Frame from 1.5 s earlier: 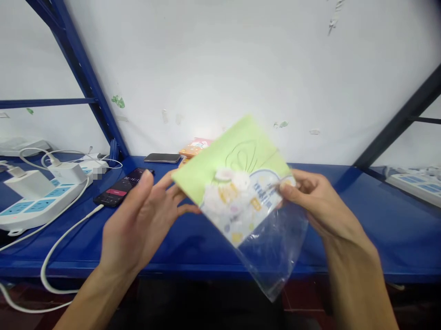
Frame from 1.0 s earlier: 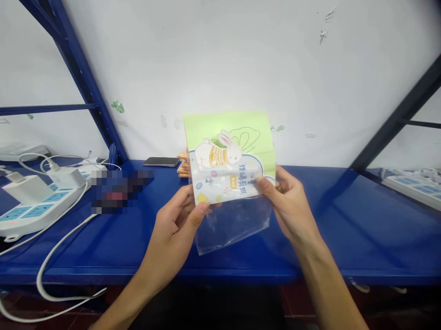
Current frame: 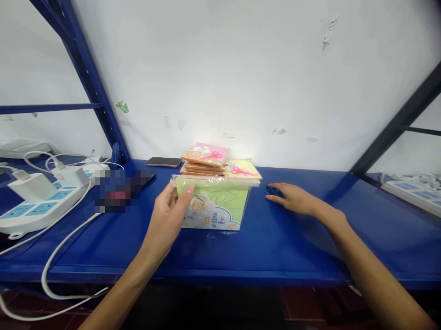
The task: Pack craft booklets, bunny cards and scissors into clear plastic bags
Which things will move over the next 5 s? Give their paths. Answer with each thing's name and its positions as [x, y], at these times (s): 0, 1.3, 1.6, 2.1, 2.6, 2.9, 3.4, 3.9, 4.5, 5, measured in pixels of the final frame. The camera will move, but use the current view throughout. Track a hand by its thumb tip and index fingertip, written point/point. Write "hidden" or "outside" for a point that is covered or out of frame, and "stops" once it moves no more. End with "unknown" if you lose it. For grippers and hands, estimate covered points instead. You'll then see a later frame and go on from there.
green craft booklet with bunny card: [212, 204] [207, 204] [207, 205] [222, 236] [228, 247] [229, 249] stops
clear plastic bag: [212, 205] [207, 205] [207, 206] [222, 236] [228, 247] [229, 249] stops
blue scissors: [273, 192] [214, 186] [210, 199] [215, 254] [220, 260] [221, 259] [221, 261] [225, 263] [228, 268] [229, 267]
left hand: [197, 186]/[196, 175] [193, 186]/[199, 174] [198, 193]/[199, 177] [213, 212]/[214, 202] [209, 220]/[215, 198] [211, 219]/[220, 214] [212, 220]/[226, 222] [222, 231]/[228, 222] [225, 234]/[230, 223] [226, 235]/[227, 225]
right hand: [268, 197]/[268, 187] [225, 170]/[218, 176] [220, 185]/[212, 177] [241, 201]/[238, 202] [242, 210]/[236, 214] [245, 212]/[239, 217] [240, 210]/[236, 221] [241, 211]/[240, 222] unknown

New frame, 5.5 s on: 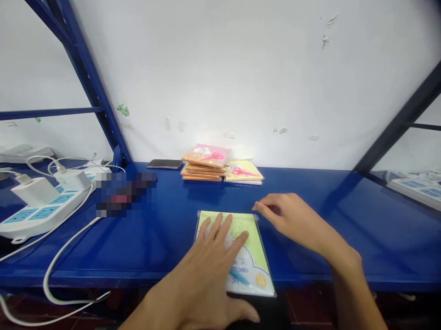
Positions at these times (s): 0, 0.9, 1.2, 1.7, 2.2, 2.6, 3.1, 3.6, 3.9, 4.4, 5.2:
green craft booklet with bunny card: [234, 249] [219, 152] [211, 152] stops
clear plastic bag: [234, 249] [219, 152] [211, 152] stops
blue scissors: [236, 274] [214, 171] [210, 154] [209, 151] stops
yellow craft booklet: [243, 171] [243, 171] [243, 171] [243, 171] [243, 171] [248, 172] [265, 183] [273, 198] [273, 198] [271, 194] [261, 187]
yellow bunny card: [247, 171] [247, 171] [247, 171] [247, 171] [247, 172] [254, 173] [271, 186] [279, 200] [280, 200] [278, 196] [269, 187]
pink scissors: [242, 171] [242, 171] [242, 171] [242, 171] [240, 172] [249, 173] [272, 184] [283, 198] [283, 198] [283, 194] [270, 181]
clear plastic bag: [243, 171] [243, 171] [243, 171] [243, 171] [242, 171] [249, 172] [265, 183] [273, 198] [274, 198] [272, 193] [264, 187]
left hand: [255, 318]/[246, 234] [198, 161]/[217, 153] [215, 165]/[215, 153] [223, 165]/[218, 151] [224, 179]/[231, 175] [229, 188]/[234, 190] [235, 183]/[239, 185] [245, 188]/[242, 173] [244, 198]/[245, 178] [237, 194]/[244, 185] [247, 186]/[246, 188]
right hand: [259, 201]/[256, 212] [304, 183]/[293, 196] [295, 182]/[286, 195] [255, 161]/[261, 170] [257, 177]/[258, 177] [262, 172]/[260, 174] [277, 170]/[271, 174] [277, 175]/[271, 180] [277, 174]/[271, 179] [278, 172]/[272, 178] [275, 168]/[263, 175]

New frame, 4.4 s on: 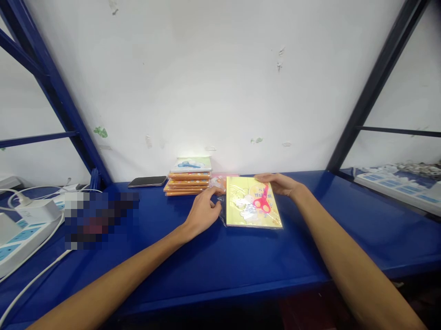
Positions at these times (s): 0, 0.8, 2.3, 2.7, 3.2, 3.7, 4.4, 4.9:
yellow craft booklet: [252, 202] [242, 196] [232, 204] [232, 206] [210, 231] [211, 231] [210, 220] [183, 220]
yellow bunny card: [258, 204] [249, 196] [238, 204] [237, 205] [222, 231] [219, 230] [217, 213] [245, 220]
pink scissors: [263, 201] [250, 189] [232, 207] [232, 209] [224, 210] [246, 207] [251, 209] [255, 210]
clear plastic bag: [252, 202] [243, 196] [271, 184] [257, 184] stops
left hand: [220, 206]/[226, 197] [228, 198]/[228, 199] [219, 206]/[219, 205] [217, 208]/[218, 208] [193, 224]/[186, 230] [195, 229]/[192, 229] [190, 226]/[197, 223] [166, 223]/[169, 219]
right hand: [256, 180]/[252, 186] [253, 176]/[244, 184] [285, 175]/[288, 178] [257, 174]/[255, 177] [230, 215]/[233, 212] [247, 210]/[252, 209] [230, 202]/[243, 231] unknown

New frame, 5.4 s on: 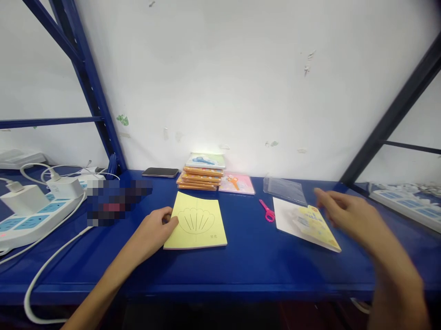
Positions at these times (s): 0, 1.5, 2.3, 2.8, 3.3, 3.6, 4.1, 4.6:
yellow craft booklet: [197, 221] [202, 242] stops
pink craft booklet: [236, 184] [260, 225] [253, 224] [249, 230] [235, 215] [228, 213] [218, 208] [218, 221]
pink bunny card: [240, 185] [268, 234] [261, 233] [259, 239] [246, 219] [240, 217] [227, 211] [227, 224]
orange scissors: [234, 182] [264, 219] [261, 218] [258, 223] [240, 211] [233, 209] [222, 204] [224, 218]
clear plastic bag: [236, 184] [260, 225] [253, 224] [249, 230] [236, 217] [240, 216] [283, 212] [301, 194]
left hand: [180, 217]/[174, 226] [218, 225]/[214, 201] [204, 218]/[203, 205] [207, 218]/[212, 223] [211, 216]/[207, 219] [204, 214]/[197, 218] [196, 212]/[188, 212] [200, 210]/[190, 216]
right hand: [316, 194]/[323, 212] [277, 189]/[300, 198] [269, 191]/[290, 199] [264, 192]/[282, 202] [252, 193]/[253, 183] [251, 199]/[254, 180] [284, 193]/[280, 189] [319, 194]/[319, 196]

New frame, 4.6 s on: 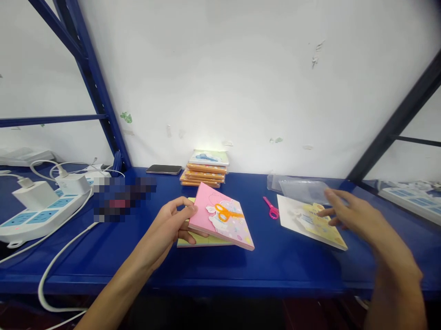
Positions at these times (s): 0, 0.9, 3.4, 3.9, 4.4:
pink craft booklet: [220, 216] [235, 206] [220, 285] [216, 271] [213, 259]
pink bunny card: [230, 220] [248, 200] [255, 195] stops
orange scissors: [227, 214] hidden [258, 219] stops
left hand: [203, 206]/[193, 211] [212, 215]/[213, 213] unknown
right hand: [324, 190]/[324, 192] [254, 194]/[270, 220] [300, 180]/[297, 200] [305, 179]/[301, 199] [348, 183]/[364, 205]

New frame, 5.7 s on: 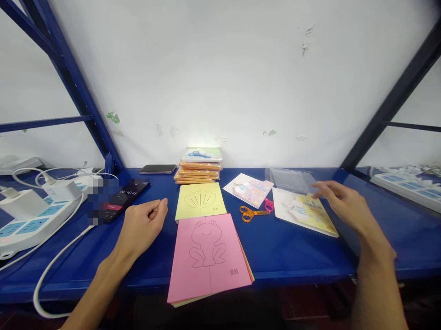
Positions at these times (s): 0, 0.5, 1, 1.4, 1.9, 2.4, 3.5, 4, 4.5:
yellow bunny card: [305, 211] [305, 211] [304, 212] [309, 225] [348, 236] [308, 267] [274, 272] [260, 235] [245, 221]
pink craft booklet: [208, 256] [208, 256] [208, 256] [208, 256] [211, 248] [234, 238] [260, 275] [250, 232] [236, 218]
left hand: [166, 202]/[148, 218] [169, 205]/[152, 220] [172, 206]/[154, 222] [184, 215]/[166, 229] [190, 288]/[226, 260] [184, 264]/[224, 235] unknown
right hand: [317, 186]/[312, 188] [312, 191]/[305, 195] [309, 193]/[302, 192] [320, 190]/[313, 193] [350, 178]/[349, 187] [279, 185]/[286, 201] [267, 239]/[291, 251] [265, 222]/[255, 207] [253, 220]/[241, 207]

